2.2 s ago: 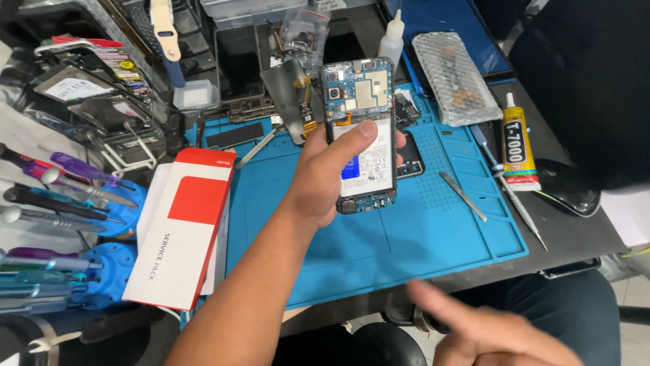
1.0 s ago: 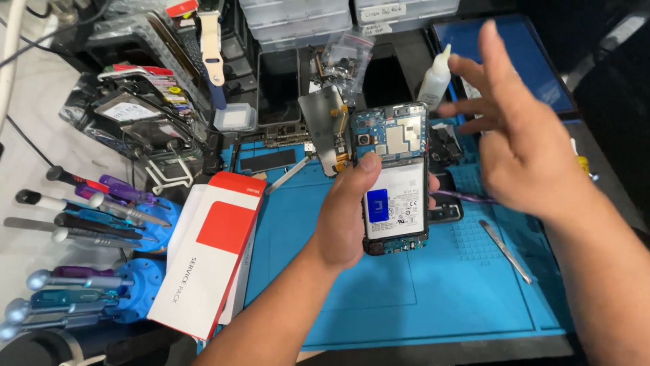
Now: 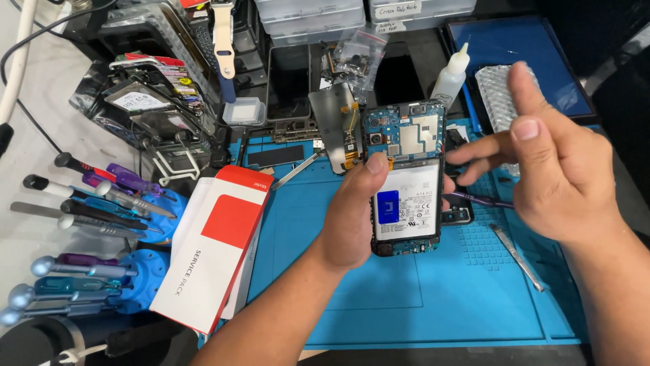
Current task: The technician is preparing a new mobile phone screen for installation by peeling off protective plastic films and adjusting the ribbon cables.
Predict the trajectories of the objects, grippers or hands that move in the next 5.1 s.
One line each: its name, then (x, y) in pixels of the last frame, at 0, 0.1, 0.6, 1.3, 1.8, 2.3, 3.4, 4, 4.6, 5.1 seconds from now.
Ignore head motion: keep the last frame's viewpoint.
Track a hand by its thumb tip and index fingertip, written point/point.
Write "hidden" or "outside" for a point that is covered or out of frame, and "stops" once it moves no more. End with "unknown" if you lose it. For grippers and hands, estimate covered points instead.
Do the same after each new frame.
opened phone chassis with battery: (404, 179) (406, 179) (403, 177) (405, 161) (432, 182) (447, 194) (438, 206) (445, 213) (422, 184) (423, 184)
left hand: (383, 158)/(440, 161) (384, 159)/(441, 160) (369, 148)/(436, 150) (408, 185)/(407, 125) (435, 206)/(401, 115) (445, 230)/(423, 132) (436, 237)/(409, 109) (440, 243)/(421, 117) (420, 191)/(377, 124) (421, 195)/(371, 87)
right hand: (518, 128)/(515, 66) (512, 133)/(528, 60) (494, 161)/(482, 97) (423, 253)/(434, 170) (431, 278)/(463, 189) (447, 283)/(471, 207) (443, 299)/(468, 210) (455, 300)/(476, 218) (451, 232)/(448, 181) (441, 223)/(438, 174)

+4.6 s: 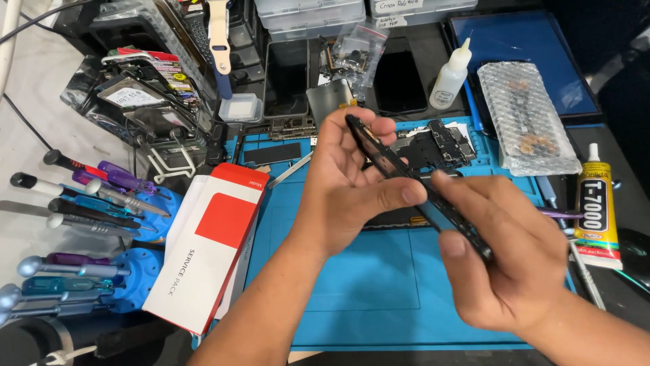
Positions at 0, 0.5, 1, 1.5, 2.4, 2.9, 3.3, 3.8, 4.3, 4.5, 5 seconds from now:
opened phone chassis with battery: (418, 187) (420, 187) (421, 198) (418, 202) (422, 199) (415, 184) (418, 187) (429, 203) stops
left hand: (417, 194)/(374, 124) (417, 198)/(367, 85) (420, 204)/(380, 109) (418, 205)/(379, 121) (413, 195)/(381, 118) (415, 226)/(377, 100) (418, 217)/(349, 72) (427, 214)/(422, 167) (432, 208)/(411, 171) stops
right hand: (448, 238)/(446, 184) (438, 227)/(436, 177) (435, 220)/(436, 187) (433, 226)/(436, 196) (440, 224)/(439, 190) (451, 235)/(436, 206) (442, 224)/(439, 195) (446, 220)/(439, 191) (444, 213)/(441, 186) (443, 215)/(443, 188) (447, 220)/(446, 191)

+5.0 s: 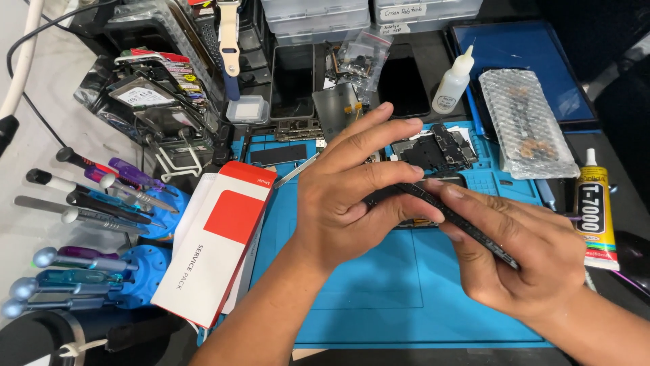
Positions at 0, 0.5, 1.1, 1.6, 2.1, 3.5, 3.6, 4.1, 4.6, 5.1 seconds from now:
opened phone chassis with battery: (435, 203) (435, 201) (433, 175) (434, 210) (445, 210) (395, 151) (390, 160) (444, 215) (455, 215) (455, 216)
left hand: (440, 212)/(417, 173) (429, 203)/(421, 176) (435, 183)/(349, 71) (429, 223)/(401, 98) (432, 215)/(402, 103) (366, 143)/(328, 69) (357, 129)/(355, 88) (433, 241)/(442, 149) (444, 235)/(447, 170) (444, 237)/(449, 168)
right hand: (451, 221)/(451, 192) (447, 218)/(449, 191) (457, 191)/(463, 161) (448, 339)/(458, 205) (466, 333)/(477, 199) (512, 167)/(469, 201) (487, 228)/(482, 199) (454, 323)/(475, 235) (471, 315)/(493, 230) (470, 316)/(489, 233)

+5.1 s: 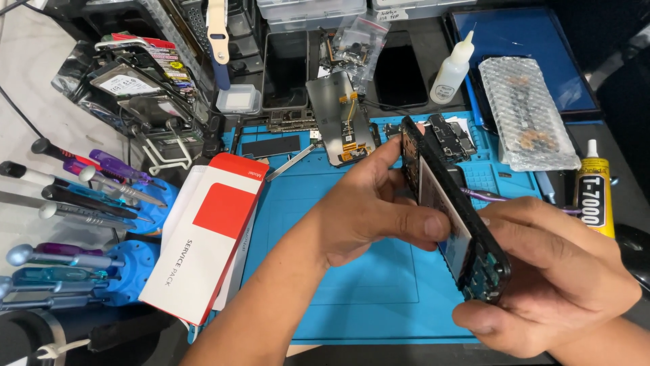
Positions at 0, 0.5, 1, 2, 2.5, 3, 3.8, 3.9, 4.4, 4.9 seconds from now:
opened phone chassis with battery: (451, 208) (427, 173) (430, 180) (423, 174) (438, 180) (433, 174) (421, 176) (417, 178) (422, 190) (426, 182)
left hand: (440, 230)/(445, 159) (434, 194)/(378, 92) (440, 201)/(360, 63) (411, 157)/(376, 85) (429, 188)/(403, 100) (428, 186)/(387, 94) (441, 207)/(404, 130) (442, 208)/(402, 144) (447, 219)/(406, 158) (444, 200)/(407, 154)
right hand: (465, 312)/(486, 226) (456, 242)/(459, 180) (446, 231)/(453, 173) (433, 266)/(446, 174) (459, 280)/(471, 181) (458, 260)/(477, 173) (436, 224)/(431, 164) (437, 222)/(429, 163) (446, 221)/(441, 176) (447, 209)/(442, 169)

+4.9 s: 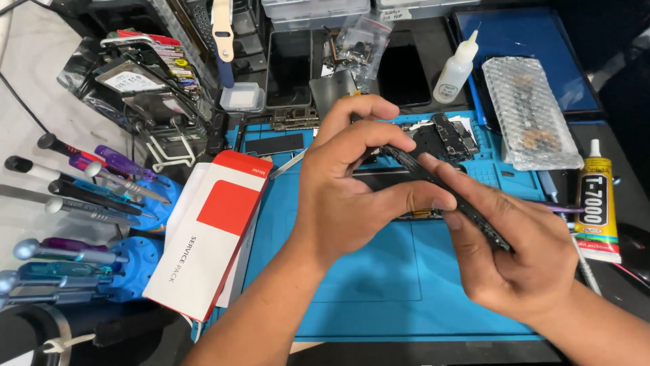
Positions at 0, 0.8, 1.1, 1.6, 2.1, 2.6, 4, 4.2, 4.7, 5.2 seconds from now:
opened phone chassis with battery: (431, 181) (432, 186) (436, 174) (445, 196) (450, 198) (451, 198) (421, 195) (400, 177) (399, 176) (342, 146)
left hand: (449, 199)/(412, 152) (450, 204)/(417, 156) (446, 190)/(391, 85) (434, 208)/(403, 96) (436, 207)/(407, 101) (437, 206)/(409, 102) (365, 132)/(447, 115) (336, 124)/(433, 119) (338, 127)/(404, 94) (275, 114)/(353, 82)
right hand: (451, 208)/(446, 168) (451, 213)/(449, 176) (451, 207)/(448, 160) (453, 298)/(465, 180) (458, 307)/(468, 181) (466, 306)/(469, 181) (499, 166)/(483, 132) (472, 187)/(450, 165) (418, 226)/(429, 200) (527, 173)/(520, 86)

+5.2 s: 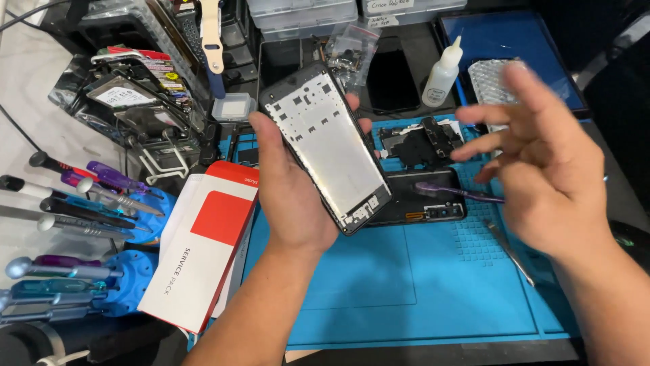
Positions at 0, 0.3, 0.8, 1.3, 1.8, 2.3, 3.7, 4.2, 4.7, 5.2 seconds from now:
opened phone chassis with battery: (326, 148) (379, 159) (385, 274) (382, 273) (393, 272) stops
bubble wrap sleeve: (492, 83) (492, 83) (492, 83) (492, 83) (512, 105) (525, 96) (545, 84) (535, 92) stops
new phone screen with ribbon cable: hidden hidden hidden hidden hidden hidden (347, 103) (411, 144) (418, 121) (410, 114)
left hand: (259, 119)/(335, 86) (334, 139)/(328, 88) (240, 107)/(244, 64) (293, 110)/(311, 85) (341, 123)/(349, 96) (364, 133)/(371, 109) (282, 113)/(287, 116) (337, 119)/(344, 126) (403, 160)/(427, 148) (398, 149)/(391, 180)
right hand: (507, 169)/(495, 85) (396, 239)/(412, 135) (436, 322)/(388, 253) (428, 325)/(394, 252) (490, 134)/(546, 89) (518, 128)/(571, 72) (550, 142)/(600, 39) (513, 141)/(472, 128) (457, 172)/(448, 154) (462, 166)/(463, 140)

